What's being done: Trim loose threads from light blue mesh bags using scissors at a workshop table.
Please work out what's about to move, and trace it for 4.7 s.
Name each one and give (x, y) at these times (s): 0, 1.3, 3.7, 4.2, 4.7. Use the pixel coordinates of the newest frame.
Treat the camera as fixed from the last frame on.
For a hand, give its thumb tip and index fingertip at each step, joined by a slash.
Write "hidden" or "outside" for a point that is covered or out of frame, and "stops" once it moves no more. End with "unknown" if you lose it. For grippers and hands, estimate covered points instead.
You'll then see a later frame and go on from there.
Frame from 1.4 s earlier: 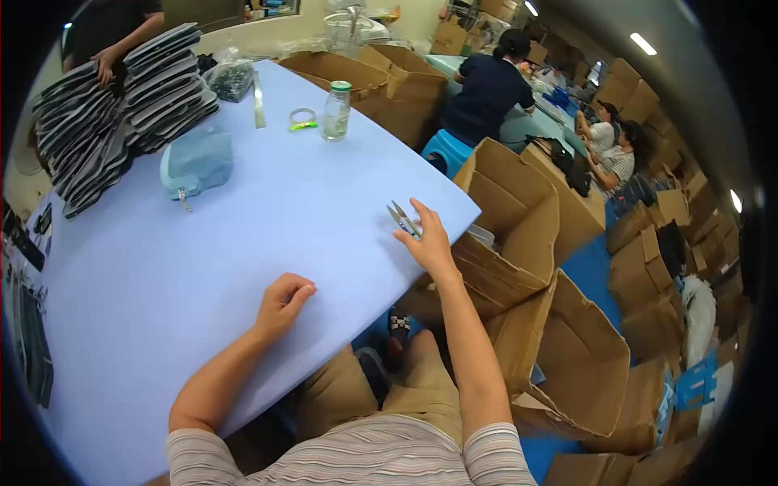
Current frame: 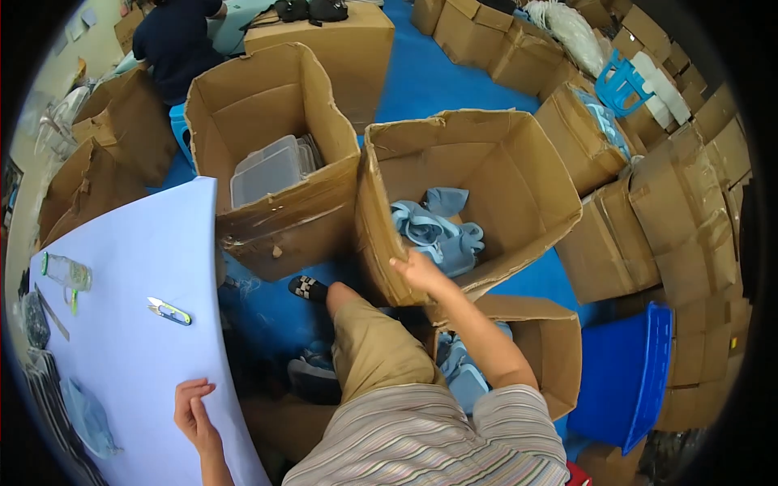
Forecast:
large open cardboard box: (468, 200) (470, 237) hidden hidden hidden
left hand: (193, 393)/(209, 392) (325, 264)/(323, 256) (82, 358)/(84, 331) (62, 406)/(58, 341) (68, 418)/(58, 377)
right hand: (389, 261)/(392, 245) (409, 247)/(416, 228) unknown

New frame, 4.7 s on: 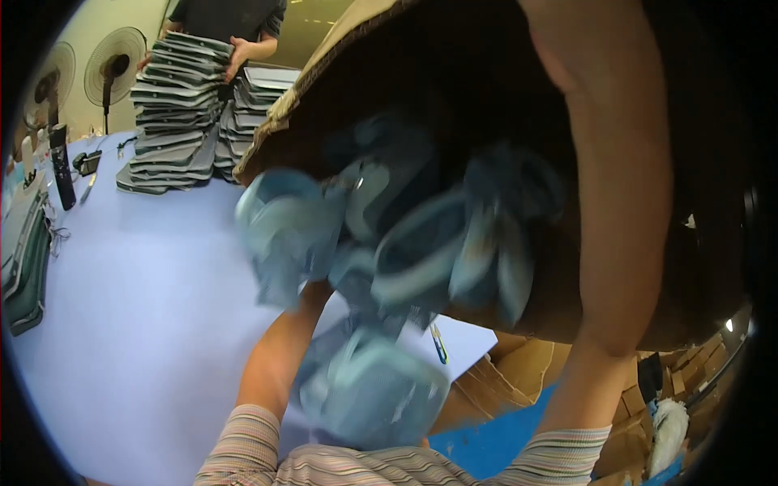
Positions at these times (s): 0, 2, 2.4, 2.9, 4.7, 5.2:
large open cardboard box: (486, 170) (536, 135) (604, 233) (599, 414) (549, 448) (549, 448)
light blue mesh bag: (371, 389) (371, 389) (371, 389) (355, 443) (390, 449) (214, 207)
left hand: (319, 218)/(349, 219) (350, 119)/(376, 111) (476, 179)/(497, 176) (443, 471)/(437, 463) (473, 431)/(469, 420) (173, 194)/(176, 173)

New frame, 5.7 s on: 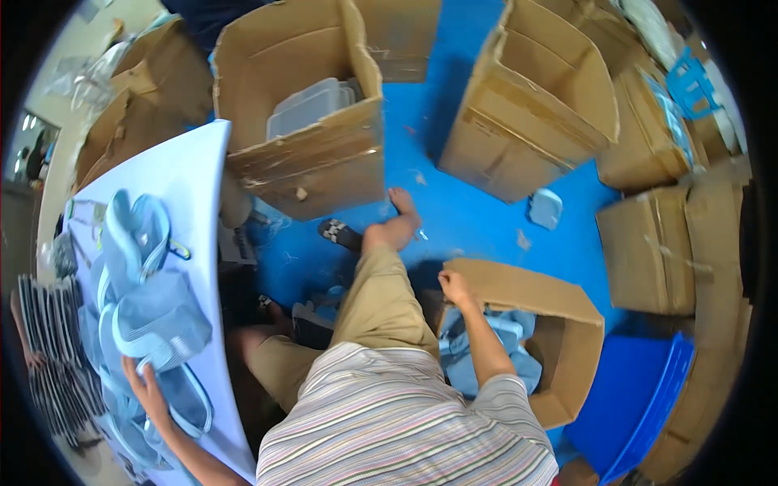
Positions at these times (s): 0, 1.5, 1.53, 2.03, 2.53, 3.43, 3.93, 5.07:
light blue mesh bag: (160, 318) (142, 337) stops
light blue mesh bag: (545, 209) (545, 209) (545, 209) (545, 209) (545, 209) (545, 209) (545, 209) (507, 245)
left hand: (144, 365)/(130, 353) (153, 392)/(141, 387) (158, 388)/(147, 384) (325, 333)/(324, 325) (332, 207)/(335, 192) (282, 144)/(266, 132) (272, 136)/(256, 122) (341, 114)/(333, 96)
right hand: (438, 276)/(439, 273) (441, 263)/(443, 267) (442, 263)/(444, 267) (430, 272)/(432, 269) (425, 269)/(425, 267) (498, 243)/(498, 244) (521, 217)/(521, 221) (549, 259)/(550, 251)

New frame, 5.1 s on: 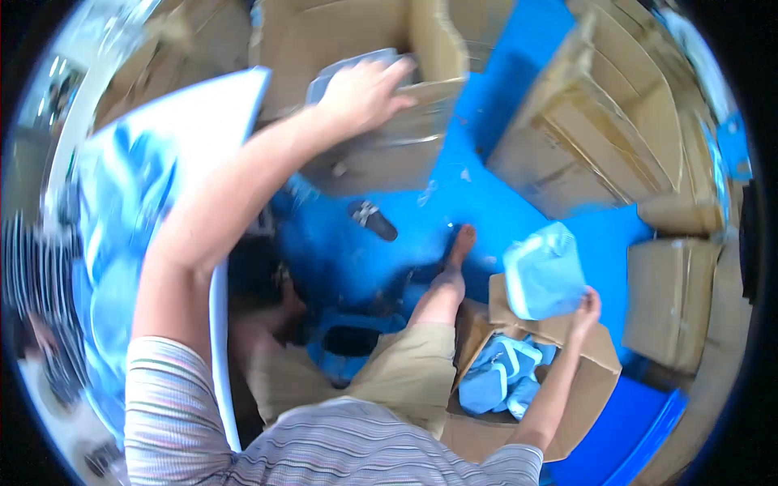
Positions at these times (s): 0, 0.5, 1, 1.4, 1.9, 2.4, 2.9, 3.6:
thread snips: (170, 240) (170, 240) (170, 240) (170, 240) (170, 240) (184, 225) (195, 227) (347, 293)
light blue mesh bag: (545, 273) (470, 182) (88, 346) (93, 356) stops
left hand: (401, 95)/(394, 71) (62, 346)/(52, 334) (118, 465)/(117, 462) (207, 451)/(190, 448) (210, 453)/(193, 449) (223, 466)/(204, 462) (245, 476)/(235, 466) (247, 473)/(238, 464)
right hand: (581, 295)/(585, 287) (606, 213)/(607, 186) (115, 318)/(102, 292) (195, 287)/(180, 272) (197, 289)/(186, 275) (193, 224)/(189, 210) (206, 219)/(203, 207) (333, 291)/(344, 281)

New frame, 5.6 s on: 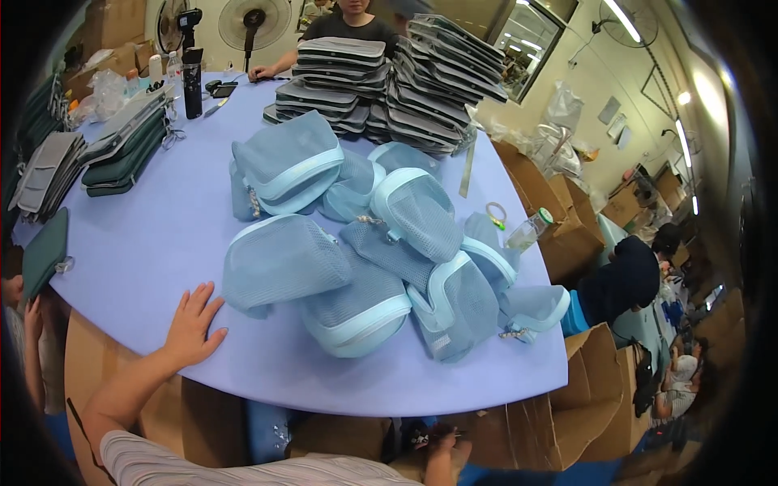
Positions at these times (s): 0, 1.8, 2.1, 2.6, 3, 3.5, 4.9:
thread snips: (444, 437) (555, 350) (547, 357) (522, 322) (544, 343) (513, 327) hidden
light blue mesh bag: (456, 306) (456, 306) (456, 306) (456, 273) (476, 275) stops
light blue mesh bag: (535, 310) (545, 313) (548, 319) (497, 287) (522, 308) (458, 354) (389, 374)
light blue mesh bag: (283, 261) (283, 261) (283, 261) (325, 218) (333, 213) stops
light blue mesh bag: (356, 310) (356, 310) (356, 310) (391, 285) (403, 297) stops
left hand: (222, 334)/(219, 301) (229, 336)/(221, 308) (232, 336)/(212, 296) (355, 289)/(299, 240) (321, 313)/(277, 266) (409, 368)/(416, 324) (386, 380)/(398, 364)
right hand: (453, 429)/(443, 424) (561, 341)/(550, 334) (556, 349)/(548, 344) (522, 314)/(509, 315) (541, 333)/(529, 330) (496, 328)/(475, 324) (393, 327)/(386, 321)

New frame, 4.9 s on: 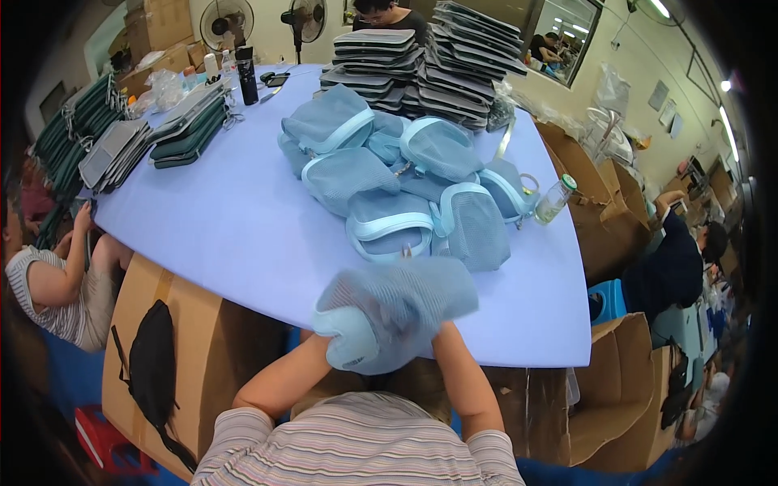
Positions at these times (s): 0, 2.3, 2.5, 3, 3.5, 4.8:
thread snips: hidden (427, 211) (393, 219) (374, 225) (374, 230) (388, 243)
light blue mesh bag: (391, 313) (321, 199) (325, 211) (323, 225) (325, 230) (328, 232)
left hand: (382, 311)/(395, 300) (322, 191)/(328, 176) (334, 193)/(327, 179) (317, 207)/(321, 200) (319, 216)/(320, 207) (339, 259)/(340, 243)
right hand: (404, 276)/(400, 272) (422, 220)/(421, 202) (395, 229)/(395, 217) (378, 234)/(386, 230) (376, 236)/(387, 228) (368, 250)/(373, 251)

